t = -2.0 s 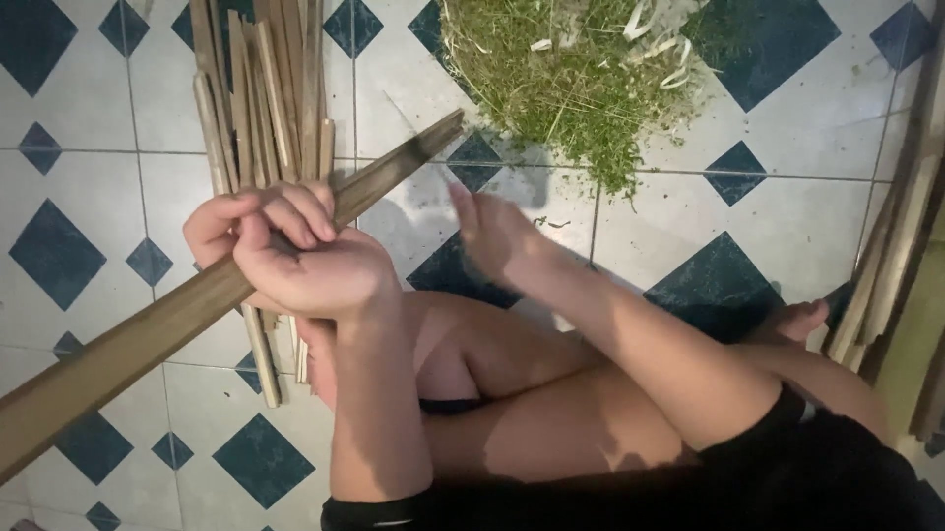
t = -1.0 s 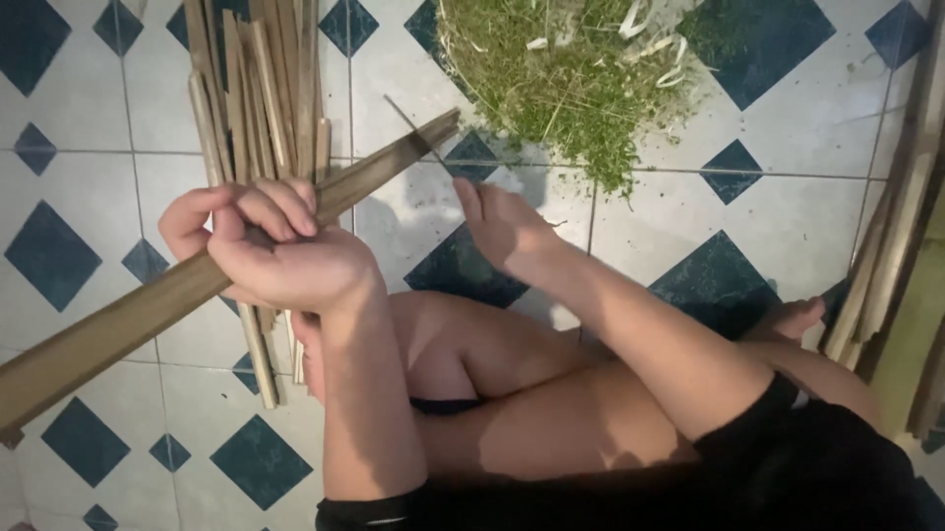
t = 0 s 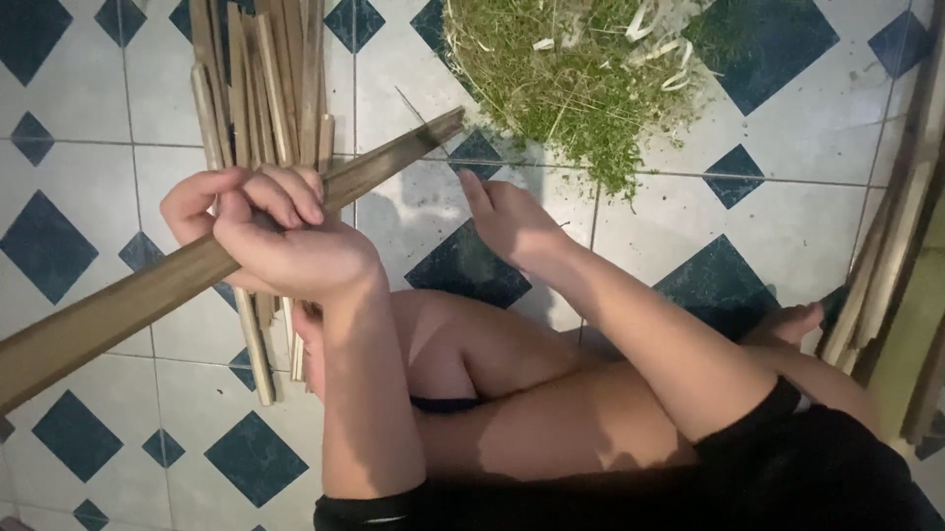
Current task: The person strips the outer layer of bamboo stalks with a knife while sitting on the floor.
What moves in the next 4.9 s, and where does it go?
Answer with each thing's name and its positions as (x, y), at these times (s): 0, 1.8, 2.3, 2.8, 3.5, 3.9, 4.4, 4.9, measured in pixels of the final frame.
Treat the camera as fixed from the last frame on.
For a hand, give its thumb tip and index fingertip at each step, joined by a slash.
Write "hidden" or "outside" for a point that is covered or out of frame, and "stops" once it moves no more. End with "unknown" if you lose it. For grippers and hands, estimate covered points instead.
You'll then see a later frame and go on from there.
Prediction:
thin-bladed knife: (446, 152) (440, 160) (420, 177) (459, 155) (447, 163) (444, 165) (411, 177) (452, 160)
right hand: (459, 178)/(478, 237) (460, 191)/(480, 253) (453, 200)/(463, 251) (473, 182)/(490, 234) (466, 191)/(475, 236) (460, 194)/(472, 240) (447, 202)/(466, 254) (466, 185)/(484, 239)

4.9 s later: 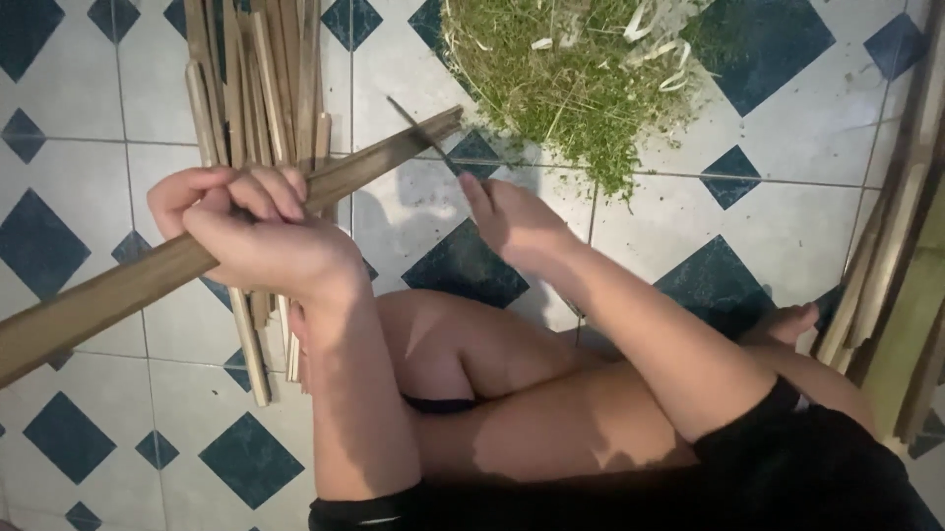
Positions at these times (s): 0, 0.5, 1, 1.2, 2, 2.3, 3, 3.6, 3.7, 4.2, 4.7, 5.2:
long flat bamboo strip: (183, 260) (197, 264) (194, 265) (201, 269) (193, 262) (199, 259) (214, 251) (214, 257) (208, 253) (207, 260) (219, 254) (209, 254)
thin-bladed knife: (446, 158) (412, 175) (440, 155) (416, 176) (437, 152) (417, 168) (427, 159) (421, 166) (422, 159) (448, 154) (421, 169) (449, 156)
left hand: (200, 198)/(217, 181) (222, 197)/(230, 182) (218, 198)/(231, 181) (226, 200)/(235, 186) (218, 191)/(230, 178) (234, 188)/(237, 176) (247, 180)/(248, 165) (252, 186)/(252, 174) (245, 184)/(251, 174) (239, 188)/(244, 176) (252, 187)/(254, 175) (247, 179)/(261, 174)
right hand: (461, 183)/(479, 238) (440, 193)/(449, 240) (453, 178)/(461, 209) (444, 193)/(461, 253) (455, 180)/(472, 235) (441, 189)/(455, 246) (452, 179)/(462, 223) (447, 186)/(459, 243) (451, 185)/(467, 237) (463, 183)/(476, 230) (449, 193)/(465, 234) (466, 181)/(482, 234)

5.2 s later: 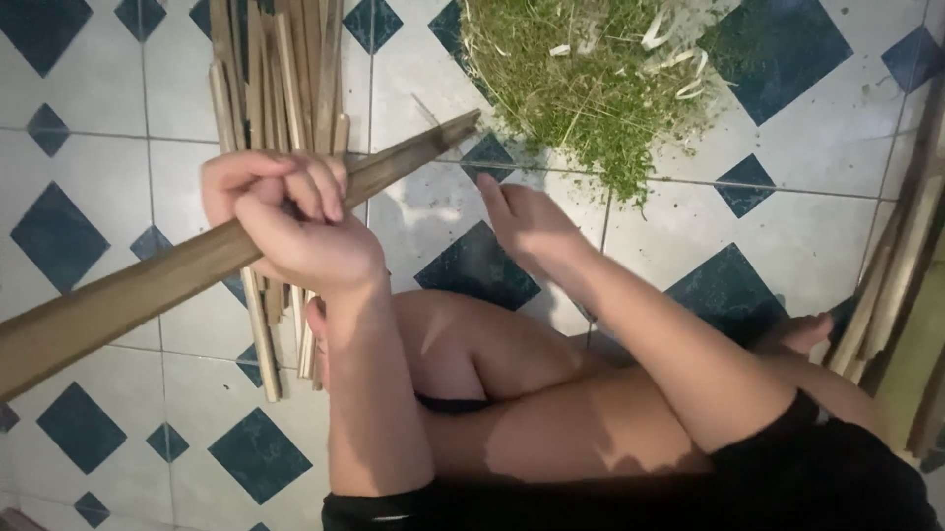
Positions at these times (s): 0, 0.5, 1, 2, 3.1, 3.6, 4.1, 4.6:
long flat bamboo strip: (227, 248) (263, 286) (280, 277) (251, 271) (207, 191) (191, 190) (222, 194) (211, 210)
thin-bladed knife: (464, 156) (448, 161) (467, 148) (460, 143) (466, 148) (444, 155) (442, 146) (457, 147)
left hand: (267, 174)/(283, 169) (348, 212)/(398, 226) (387, 263)/(370, 283) (358, 247)/(327, 269) (147, 261)/(231, 161) (211, 167)/(188, 111) (270, 136)/(298, 145) (245, 146)/(280, 211)
right hand: (480, 182)/(493, 236) (478, 180)/(482, 223) (488, 169)/(487, 206) (484, 167)/(483, 206) (478, 169)/(502, 233) (469, 176)/(481, 235) (469, 171)/(485, 232) (481, 166)/(480, 212)

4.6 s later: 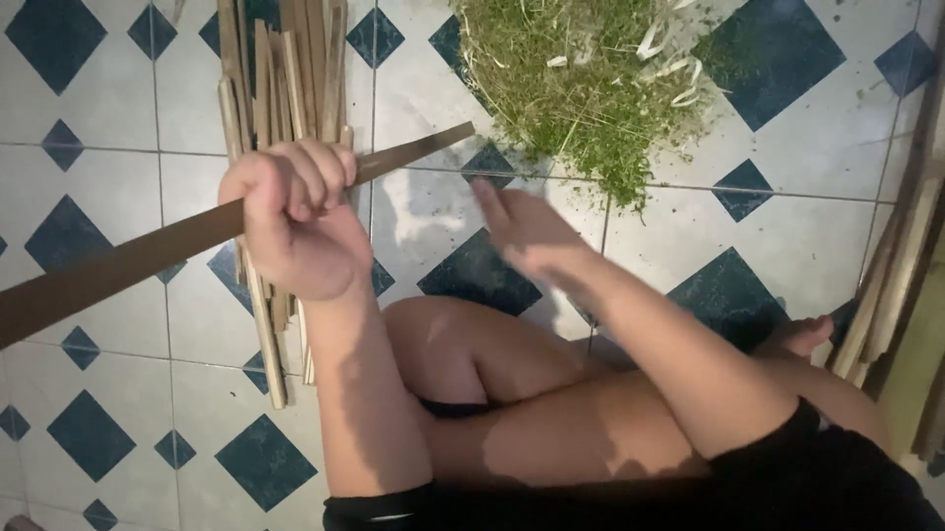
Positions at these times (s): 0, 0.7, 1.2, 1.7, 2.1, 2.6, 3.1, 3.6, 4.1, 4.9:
long flat bamboo strip: (229, 221) (227, 222) (230, 220) (218, 222) (221, 227) (224, 221) (210, 221) (220, 222) (212, 224) (209, 227)
thin-bladed knife: (459, 162) (462, 166) (464, 164) (488, 161) (477, 164) (465, 158) (490, 166) (451, 174) (488, 156) (465, 166)
left hand: (261, 162)/(292, 222) (265, 158)/(289, 226) (265, 162)/(289, 223) (258, 165)/(277, 225) (254, 155)/(281, 220) (252, 154)/(280, 220) (234, 146)/(274, 213) (241, 143)/(276, 211) (229, 145)/(272, 212) (233, 146)/(264, 211)
right hand: (482, 179)/(482, 225) (479, 181)/(485, 227) (484, 181)/(489, 221) (501, 173)/(509, 220) (486, 182)/(491, 223) (487, 187)/(494, 227) (498, 182)/(508, 220) (471, 184)/(470, 217) (500, 178)/(506, 209) (485, 190)/(486, 229)

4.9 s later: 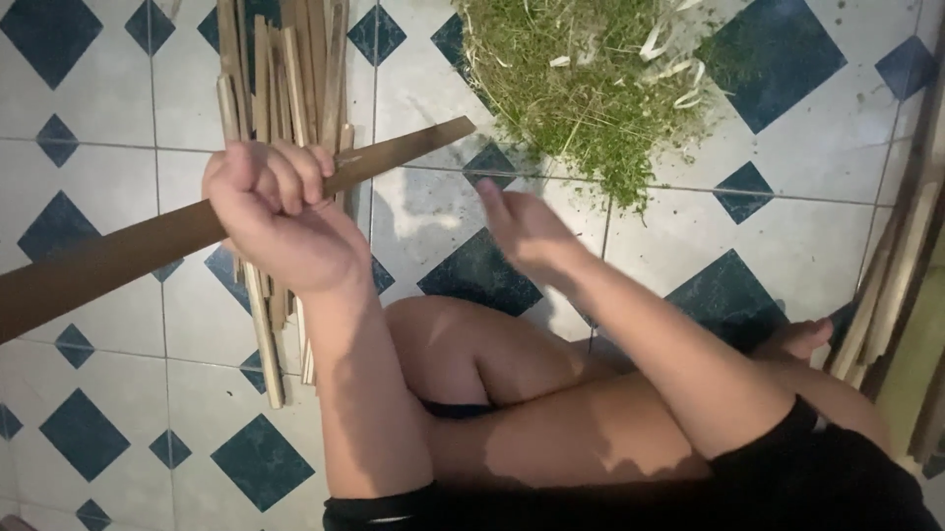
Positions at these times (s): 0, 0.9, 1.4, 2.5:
long flat bamboo strip: (207, 221) (234, 223) stops
left hand: (231, 139)/(263, 206) (301, 160)/(300, 220) (293, 164)/(296, 218) (306, 167)/(297, 218)
right hand: (487, 186)/(487, 226) (494, 175)/(495, 217) (497, 174)/(499, 228) (486, 171)/(492, 203)

